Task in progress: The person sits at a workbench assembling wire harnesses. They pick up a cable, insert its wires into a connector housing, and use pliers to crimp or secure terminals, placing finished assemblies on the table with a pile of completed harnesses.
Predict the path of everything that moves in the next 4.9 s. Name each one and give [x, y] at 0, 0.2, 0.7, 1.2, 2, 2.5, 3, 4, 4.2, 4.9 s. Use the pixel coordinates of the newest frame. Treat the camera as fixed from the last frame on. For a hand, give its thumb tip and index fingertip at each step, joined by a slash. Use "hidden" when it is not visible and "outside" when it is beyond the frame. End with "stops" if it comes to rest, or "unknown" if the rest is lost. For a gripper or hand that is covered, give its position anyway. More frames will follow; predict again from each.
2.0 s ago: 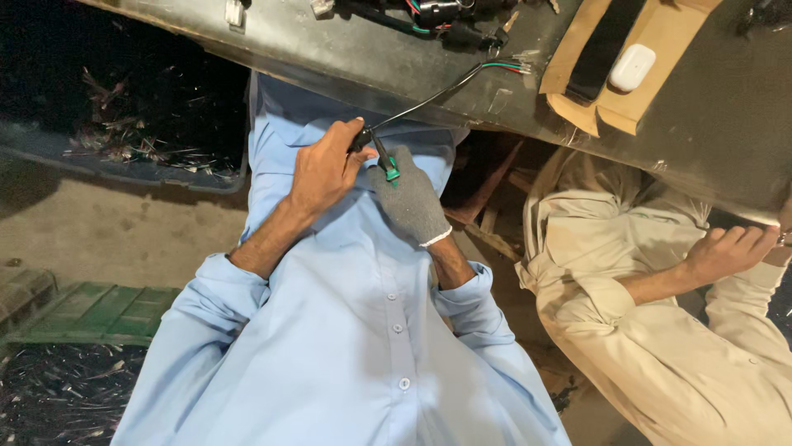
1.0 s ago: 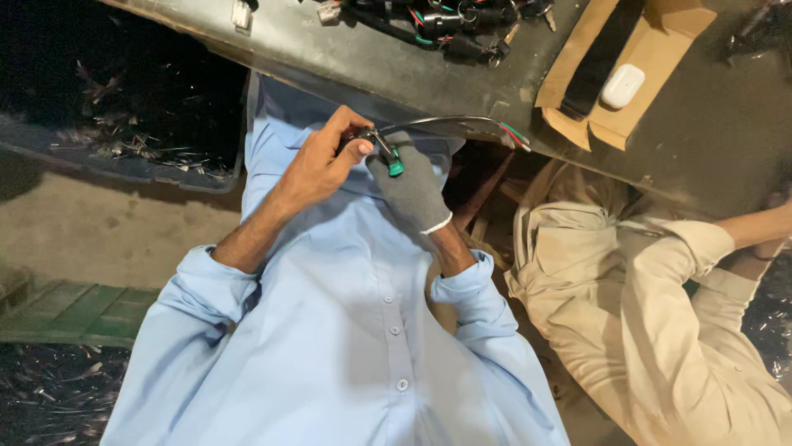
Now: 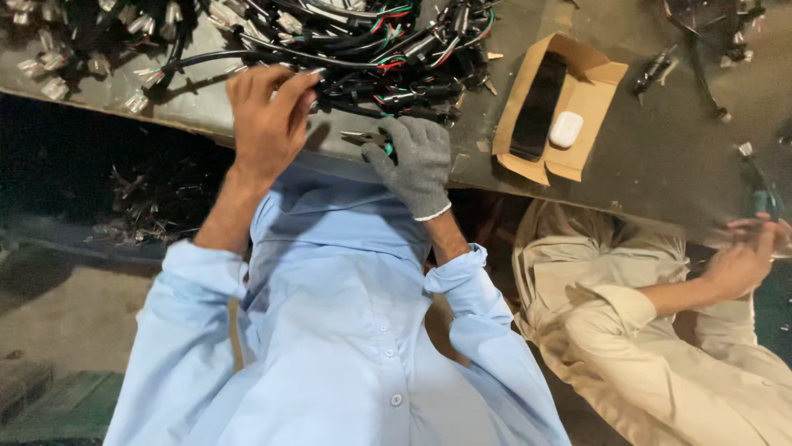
black ignition switch harness: hidden [357, 35] [355, 156] [336, 204] [564, 106] [471, 125] [388, 139] [456, 190] [461, 181] [445, 163]
black ignition switch harness: hidden hidden [402, 88] [402, 88] [393, 82] [383, 73] [380, 95] stops
left hand: [309, 95]/[309, 77] [339, 40]/[340, 30] [310, 159]/[309, 136] [294, 196]/[269, 187] [384, 148]/[378, 95] [354, 99]/[353, 72] [340, 152]/[356, 108] [357, 200]/[353, 187] [366, 205]/[359, 188] [375, 209]/[377, 196]
right hand: [366, 145]/[382, 119] [381, 155]/[403, 126] [386, 167]/[393, 155] [344, 224]/[349, 196] [486, 128]/[475, 121] [461, 119]/[453, 113] [402, 176]/[402, 173] [385, 199]/[381, 185] [377, 201]/[377, 182] [383, 197]/[384, 192]

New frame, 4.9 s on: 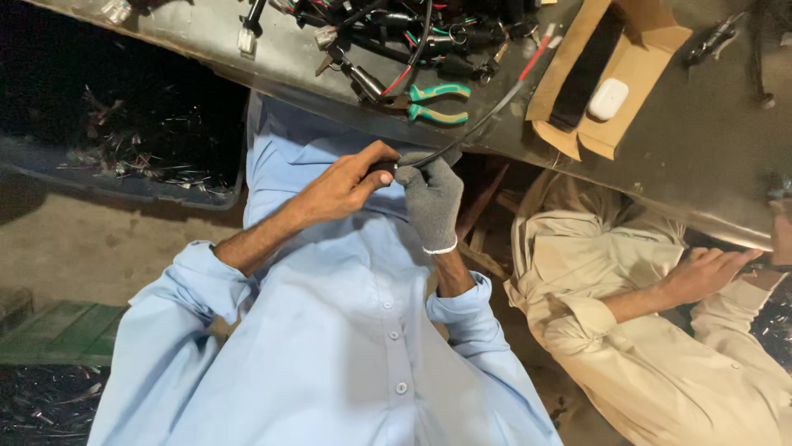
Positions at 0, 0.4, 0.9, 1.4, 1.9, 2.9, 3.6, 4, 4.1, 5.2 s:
green-handled needle-nose pliers: [422, 104] [422, 104] [432, 166] [393, 179] [394, 179] [382, 184] [373, 173] [388, 176] [387, 178] [454, 107]
black ignition switch harness: [470, 130] [442, 114] [441, 122] [435, 130] [438, 150] [423, 116] [424, 121] [435, 130] [428, 119] hidden
black ignition switch harness: [422, 41] [422, 41] [422, 41] [422, 41] [422, 41] [422, 41] [422, 41] [422, 41] [422, 41] [420, 94]
left hand: [390, 173]/[392, 159] [375, 158]/[380, 148] [374, 185]/[366, 154] [372, 181]/[366, 157] [372, 184]/[372, 170] [367, 172]/[354, 144] [361, 163]/[346, 144] [372, 164]/[371, 159] [373, 170]/[359, 141] [394, 130]/[382, 118]
right hand: [399, 162]/[401, 156] [385, 154]/[396, 141] [411, 152]/[412, 145] [378, 174]/[381, 162] [384, 179]/[386, 161] [368, 196]/[385, 187] [356, 179]/[368, 168] [368, 180]/[378, 164] [371, 186]/[378, 167] [428, 147]/[404, 124]

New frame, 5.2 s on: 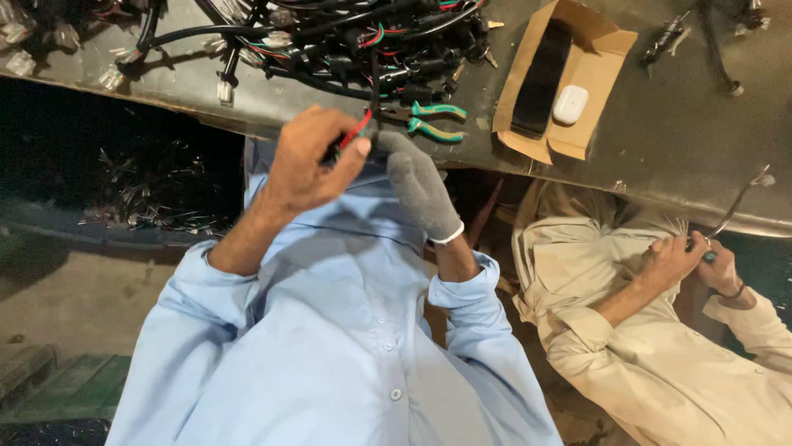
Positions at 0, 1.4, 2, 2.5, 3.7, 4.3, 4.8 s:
green-handled needle-nose pliers: [421, 120] [421, 120] [421, 120] [421, 120] [421, 120] [408, 186] [390, 198]
black ignition switch harness: [372, 105] [366, 177] [368, 141] [430, 156] [435, 154] [416, 148] [413, 153]
left hand: [363, 145]/[352, 136] [343, 166]/[330, 156] [280, 152]/[280, 117] [359, 199]/[359, 176] [378, 196]/[385, 184] [355, 207]/[346, 174] [360, 211]/[349, 187]
right hand: [395, 155]/[374, 140] [382, 196]/[378, 186] [382, 182]/[374, 175] [387, 181]/[383, 172] [375, 189]/[381, 180] [379, 178]/[390, 169] [369, 198]/[366, 200]

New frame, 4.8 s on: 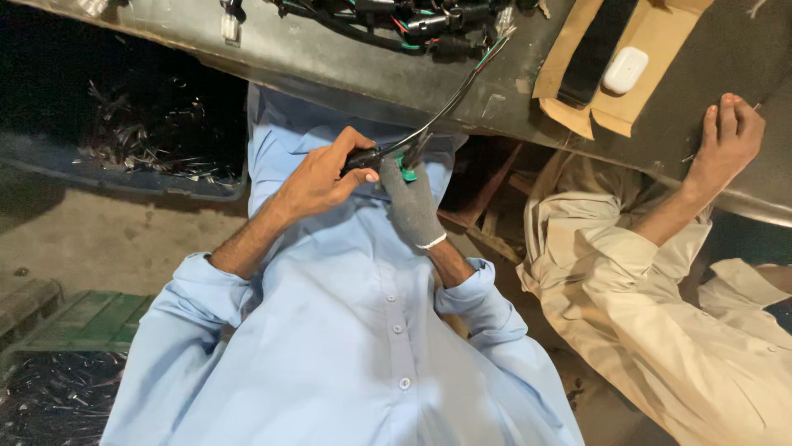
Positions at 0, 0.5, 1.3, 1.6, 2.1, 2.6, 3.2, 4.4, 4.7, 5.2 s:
green-handled needle-nose pliers: [410, 162] [389, 161] [396, 164] [389, 174] [385, 168] [394, 161] [384, 152] [434, 77] stops
black ignition switch harness: [439, 114] [436, 116] [433, 105] [430, 107] [433, 99] [436, 116] [414, 98] hidden hidden hidden
black ignition switch harness: hidden hidden hidden hidden hidden hidden hidden outside [414, 104] [387, 144]
left hand: [377, 174]/[366, 146] [371, 173]/[365, 151] [374, 164]/[361, 138] [375, 164]/[359, 133] [368, 150]/[362, 124] [373, 149]/[368, 144] [365, 146]/[346, 124] [481, 9]/outside [385, 107]/[378, 83] [369, 136]/[350, 124]
right hand: [387, 161]/[382, 162] [380, 167]/[384, 134] [382, 174]/[390, 157] [377, 183]/[392, 174] [369, 177]/[384, 164] [374, 161]/[381, 149] [372, 161]/[381, 138] [458, 86]/[498, 59] [440, 115]/[447, 99] [395, 162]/[394, 135]

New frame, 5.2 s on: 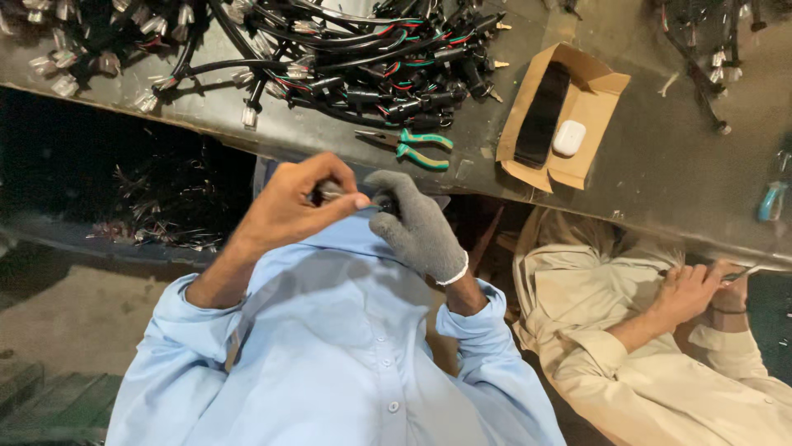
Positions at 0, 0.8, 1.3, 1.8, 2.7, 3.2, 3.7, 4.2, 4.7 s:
green-handled needle-nose pliers: [410, 146] [410, 146] [410, 146] [401, 147] [377, 223] [370, 230] [365, 219] [380, 217] [374, 212]
black ignition switch harness: [369, 198] [422, 177] [431, 173] [416, 147] [414, 184] [400, 165] [402, 165] [412, 170] [291, 204]
left hand: [353, 192]/[336, 182] [364, 216]/[363, 205] [376, 215]/[381, 199] [361, 189]/[363, 171] [352, 223]/[352, 211] [353, 218]/[341, 195] [356, 211]/[341, 186] [360, 215]/[353, 199] [308, 199]/[288, 186]
right hand: [377, 214]/[375, 192] [365, 213]/[370, 199] [376, 210]/[380, 198] [397, 177]/[414, 163] [364, 220]/[364, 210] [356, 239]/[372, 234] [350, 227]/[362, 216] [362, 223]/[372, 208] [363, 220]/[371, 198]

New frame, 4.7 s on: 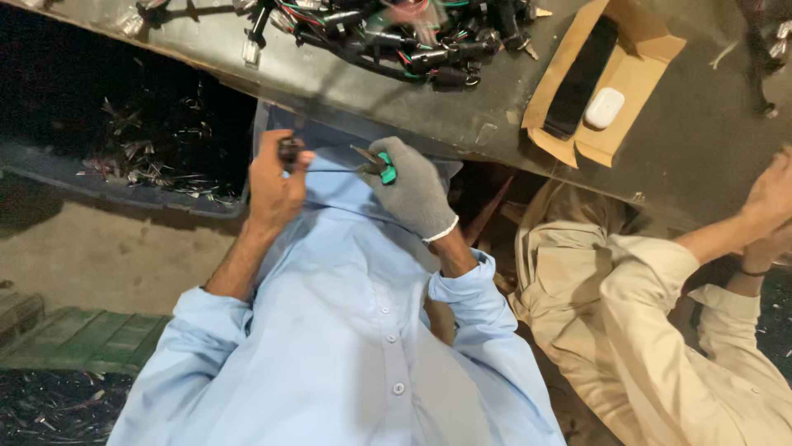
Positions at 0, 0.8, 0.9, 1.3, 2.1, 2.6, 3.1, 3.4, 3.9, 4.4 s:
green-handled needle-nose pliers: [381, 166] [419, 106] [423, 108] [423, 108] [423, 108] [423, 108] [423, 108] [423, 108] [423, 108] [410, 177]
black ignition switch harness: hidden hidden outside [386, 147] [433, 121] [467, 157] [465, 145] [474, 145] [452, 119] [433, 116]
right hand: [370, 173]/[381, 150] [409, 102]/[444, 69] [452, 107]/[506, 79] [410, 160]/[409, 148] [397, 164]/[386, 163] [387, 169]/[388, 153] [377, 180]/[390, 163] [392, 178]/[401, 165] [392, 164]/[395, 158] [382, 169]/[400, 160]

